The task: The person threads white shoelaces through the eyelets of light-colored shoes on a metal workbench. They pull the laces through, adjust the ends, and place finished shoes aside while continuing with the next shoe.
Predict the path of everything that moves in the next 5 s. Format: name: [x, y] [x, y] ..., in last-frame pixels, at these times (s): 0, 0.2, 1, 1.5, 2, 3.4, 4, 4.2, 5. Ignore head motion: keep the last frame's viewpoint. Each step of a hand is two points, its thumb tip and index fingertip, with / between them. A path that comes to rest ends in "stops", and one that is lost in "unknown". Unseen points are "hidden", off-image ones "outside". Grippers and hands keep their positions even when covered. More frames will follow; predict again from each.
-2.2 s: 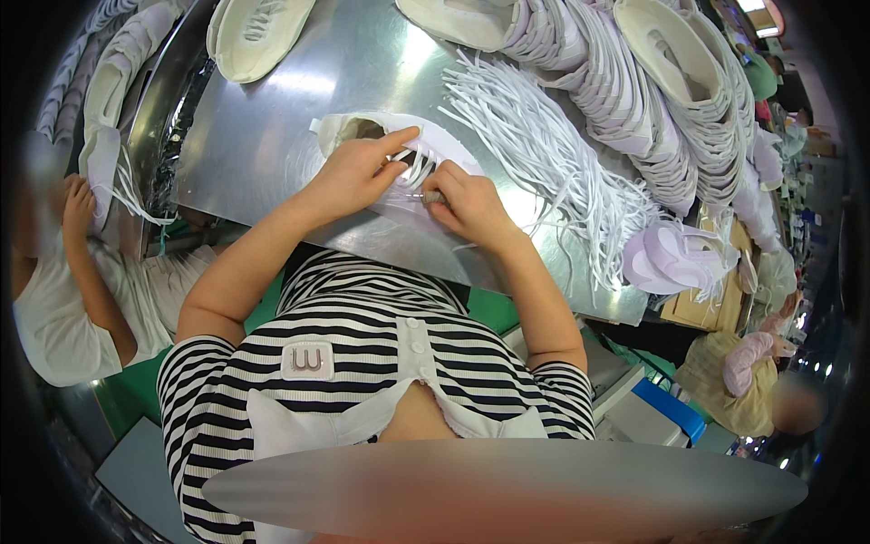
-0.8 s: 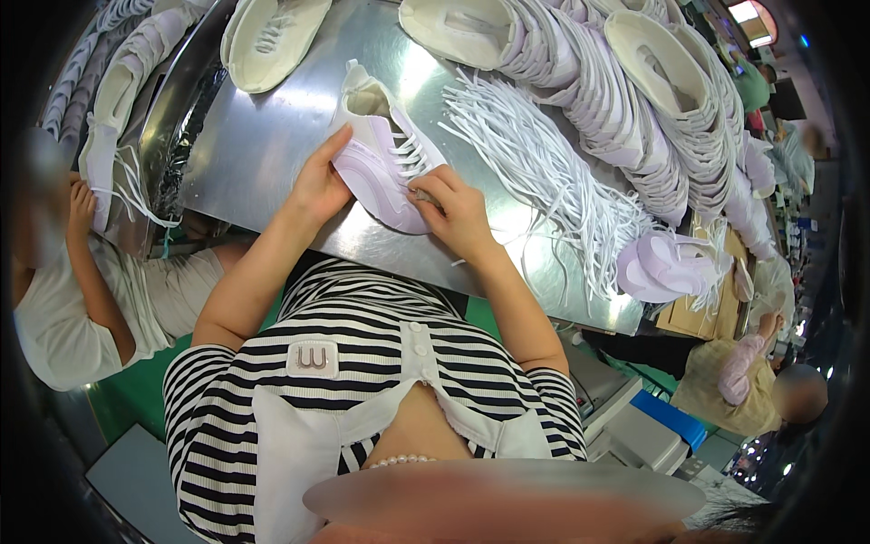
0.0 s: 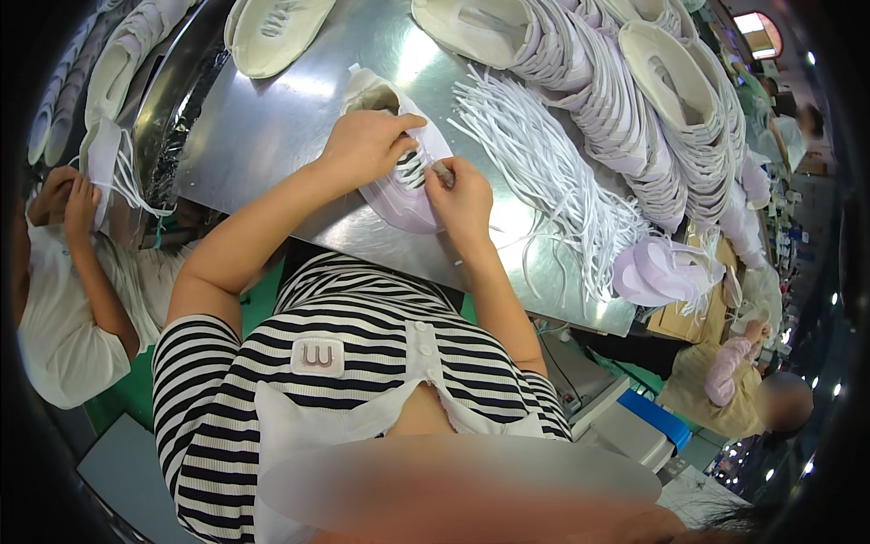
lavender and white shoe upper: [401, 160] [401, 163] [388, 148] [255, 29] [291, 11] outside stops
lavender and white shoe upper: hidden hidden outside outside outside outside [363, 77] [381, 113] [347, 155]
white shoelace: hidden hidden [454, 259] [449, 222] [452, 222] [445, 223] [481, 218] [477, 216] hidden
small metal lacing hook: [443, 173] [445, 173] [463, 176] [486, 232] [480, 238] [469, 235] [522, 223] [502, 246] [509, 62]
left hand: [411, 144]/[419, 124] [416, 142]/[424, 124] [358, 160]/[372, 152] [302, 25]/outside outside outside [374, 147]/[399, 128] [420, 184]/[439, 161] [325, 160]/[319, 141]
right hand: [429, 172]/[439, 170] [433, 175]/[441, 172] [448, 172]/[449, 170] [472, 225]/[478, 220] [465, 233]/[473, 228] [460, 236]/[464, 227] [507, 221]/[516, 208] [493, 258]/[501, 241] [473, 59]/[481, 49]

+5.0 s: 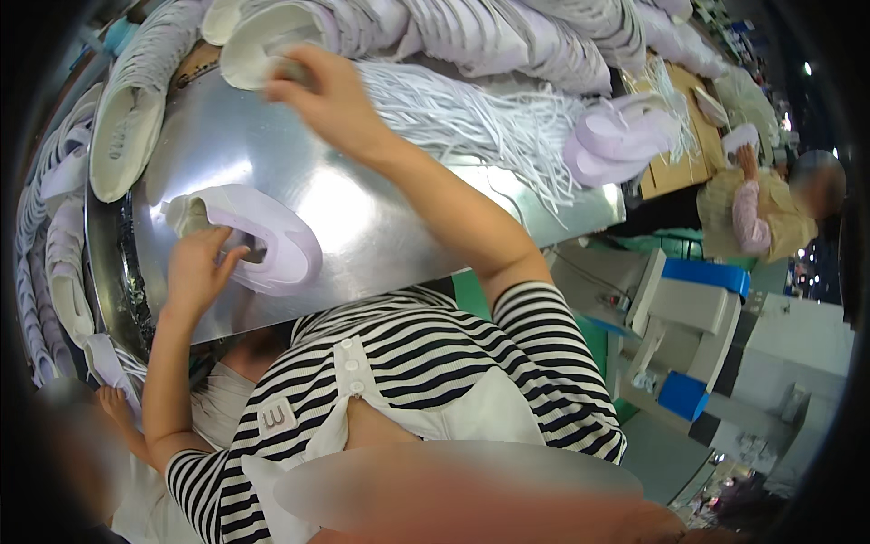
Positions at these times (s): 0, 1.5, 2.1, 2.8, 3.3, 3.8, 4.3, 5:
lavender and white shoe upper: [252, 238] [245, 199] [249, 216] [267, 239] [269, 199] [225, 203] [132, 154] [287, 212]
white shoelace: hidden [296, 210] [296, 240] [342, 250] [305, 227] [282, 188] [261, 200] [338, 208]
small metal lacing hook: [292, 72] [305, 193] [306, 207] [332, 170] [350, 148] [323, 178] [333, 170] [347, 158]
left hand: [239, 254]/[226, 242] [265, 194]/[278, 188] [278, 214]/[288, 209] [299, 231]/[296, 210] [264, 195]/[270, 186] [259, 229]/[255, 212] [152, 198]/[142, 180] [301, 222]/[297, 208]
right hand: [259, 100]/[262, 84] [286, 204]/[286, 204] [305, 210]/[307, 204] [309, 202]/[308, 181] [324, 170]/[329, 142] [301, 184]/[306, 172] [392, 273]/[393, 263] [323, 173]/[323, 169]

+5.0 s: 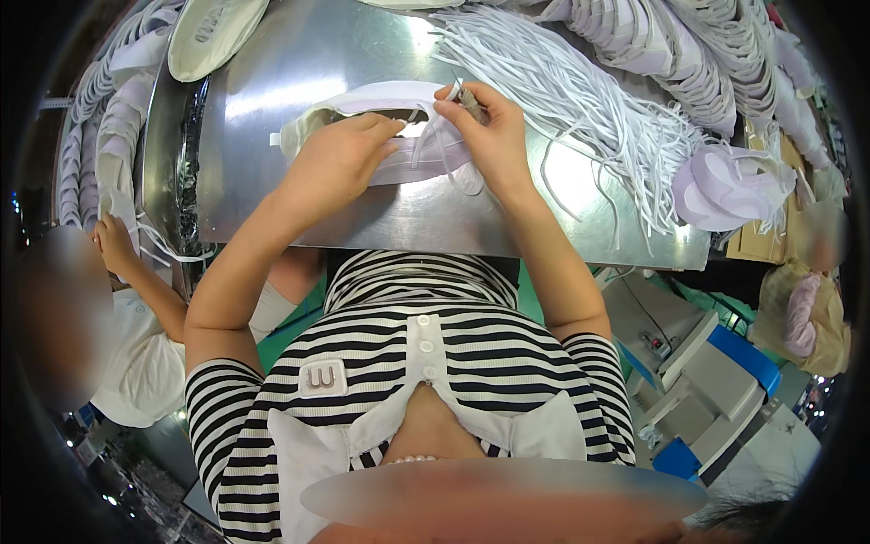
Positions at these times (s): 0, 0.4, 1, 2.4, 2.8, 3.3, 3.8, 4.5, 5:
lavender and white shoe upper: [387, 132] [385, 129] [392, 129] [408, 121] [403, 129] [423, 125] [433, 115] [399, 125] [406, 127]
white shoelace: [442, 147] [440, 130] [433, 114] [432, 181] [428, 182] [303, 107] [457, 130] [445, 149] [440, 170]
small metal lacing hook: [469, 101] [456, 122] [439, 151] [507, 115] [505, 122] [530, 127] [532, 118] [471, 123] [468, 138]
left hand: [398, 147]/[398, 132] [423, 136]/[410, 133] [416, 144]/[416, 133] [405, 122]/[406, 117] [399, 122]/[404, 119] [171, 108]/[170, 109] [419, 95]/[419, 88] [427, 111]/[425, 133] [426, 128]/[416, 129]
right hand: [439, 106]/[439, 102] [453, 106]/[460, 103] [444, 157]/[455, 153] [475, 116]/[496, 107] [475, 119]/[495, 111] [506, 120]/[519, 111] [497, 116]/[510, 103] [443, 126]/[458, 109] [452, 136]/[461, 127]

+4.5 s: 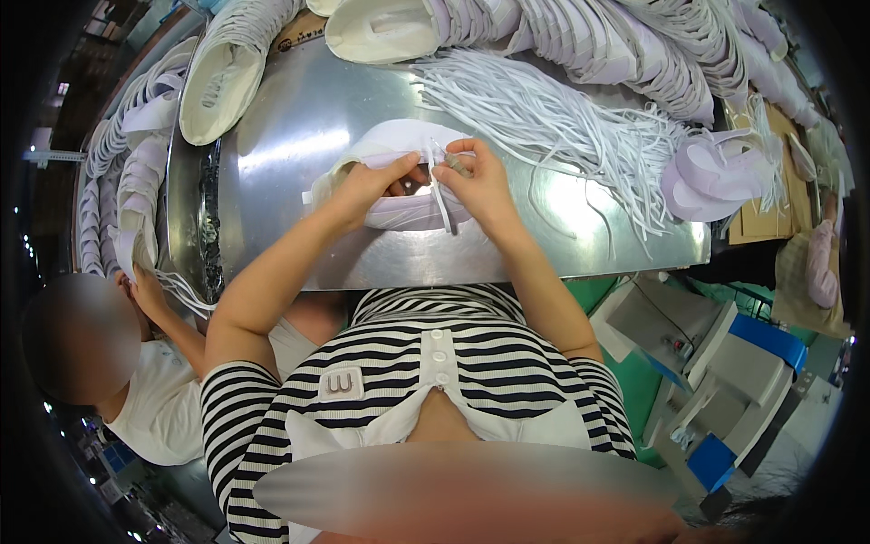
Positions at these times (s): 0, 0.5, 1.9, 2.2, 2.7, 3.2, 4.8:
white shoelace: [439, 190] [436, 210] [439, 194] [438, 198] [437, 209] [434, 211] [412, 182]
small metal lacing hook: [459, 163] [457, 178] [447, 181] [445, 184] [445, 188] [443, 186] hidden
left hand: [417, 158]/[419, 178] [419, 174]/[410, 176] [413, 175]/[414, 182] [412, 179]/[410, 182] [411, 180]/[409, 184] [410, 180]/[407, 183] [362, 215]/[357, 208]
right hand: [435, 170]/[446, 152] [442, 178]/[450, 168] [429, 191]/[435, 193] [426, 192]/[434, 195] [428, 194]/[435, 192] [429, 189]/[440, 184] [435, 133]/[438, 128]

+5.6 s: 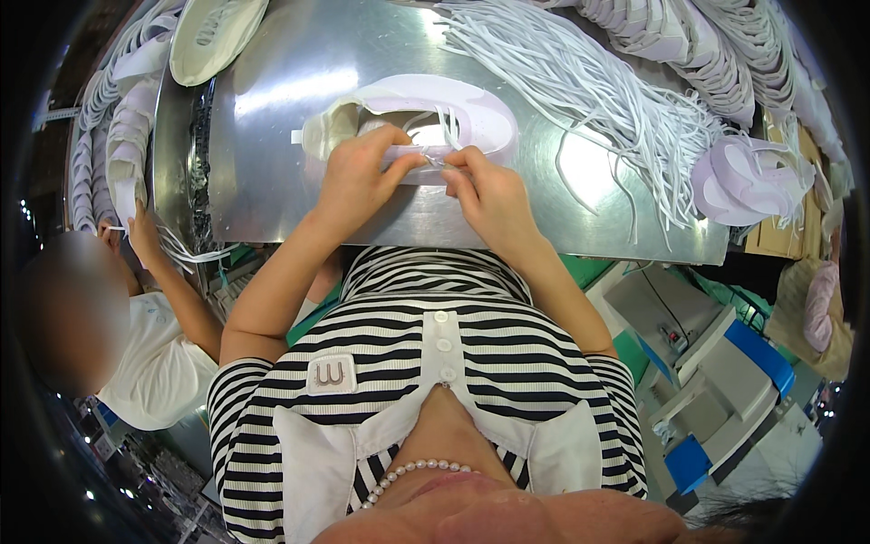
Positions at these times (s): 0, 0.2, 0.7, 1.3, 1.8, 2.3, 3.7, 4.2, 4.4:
lavender and white shoe upper: [412, 129] [412, 130] [406, 141] [417, 148] [396, 150] [396, 149] [405, 146] [404, 133] [409, 131]
white shoelace: [446, 133] [444, 127] [503, 210] [459, 153] [450, 167] [434, 160] [463, 186] [452, 138] [440, 129]
small metal lacing hook: [449, 165] [432, 160] [416, 136] [513, 67] [441, 119] [437, 141] [437, 129] [500, 121] [465, 157]
left hand: [420, 159]/[405, 147] [427, 174]/[416, 160] [423, 187]/[408, 182] [420, 193]/[414, 162] [418, 141]/[398, 118] [409, 149]/[395, 123] [405, 143]/[399, 113] [391, 150]/[383, 121] [419, 169]/[413, 143]
right hand: [446, 176]/[452, 167] [430, 163]/[443, 152] [430, 147]/[426, 138] [489, 76]/[487, 55] [433, 133]/[434, 123] [437, 146]/[447, 136] [442, 139]/[450, 125] [478, 130]/[492, 117] [458, 172]/[467, 149]

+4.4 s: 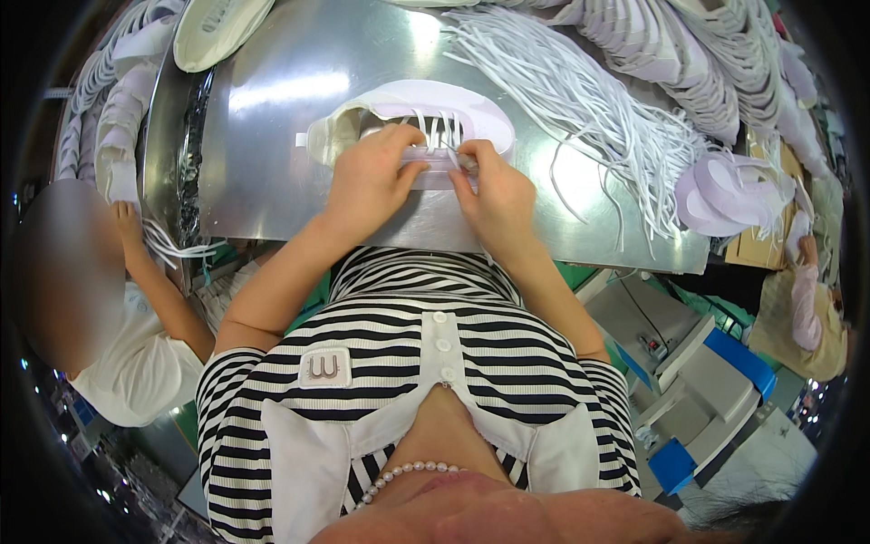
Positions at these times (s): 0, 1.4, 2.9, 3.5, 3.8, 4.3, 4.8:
lavender and white shoe upper: [412, 133] [402, 142] [406, 156] [416, 155] [392, 159] stops
white shoelace: [442, 133] [436, 138] [416, 203] [463, 171] [419, 166] [425, 167] [427, 172]
small metal lacing hook: [465, 162] [479, 127] [419, 148] [729, 85] [464, 151] [449, 135] [450, 153]
left hand: [420, 171]/[415, 146] [427, 170]/[420, 148] [412, 191]/[412, 182] [424, 200]/[422, 187] [409, 170]/[396, 123] [420, 154]/[395, 129] [413, 158]/[395, 131]
right hand: [457, 176]/[468, 154] [456, 129]/[459, 122] [443, 173]/[433, 152] [679, 63]/[686, 50] [439, 163]/[437, 148] [430, 144]/[432, 128] [444, 160]/[452, 145]

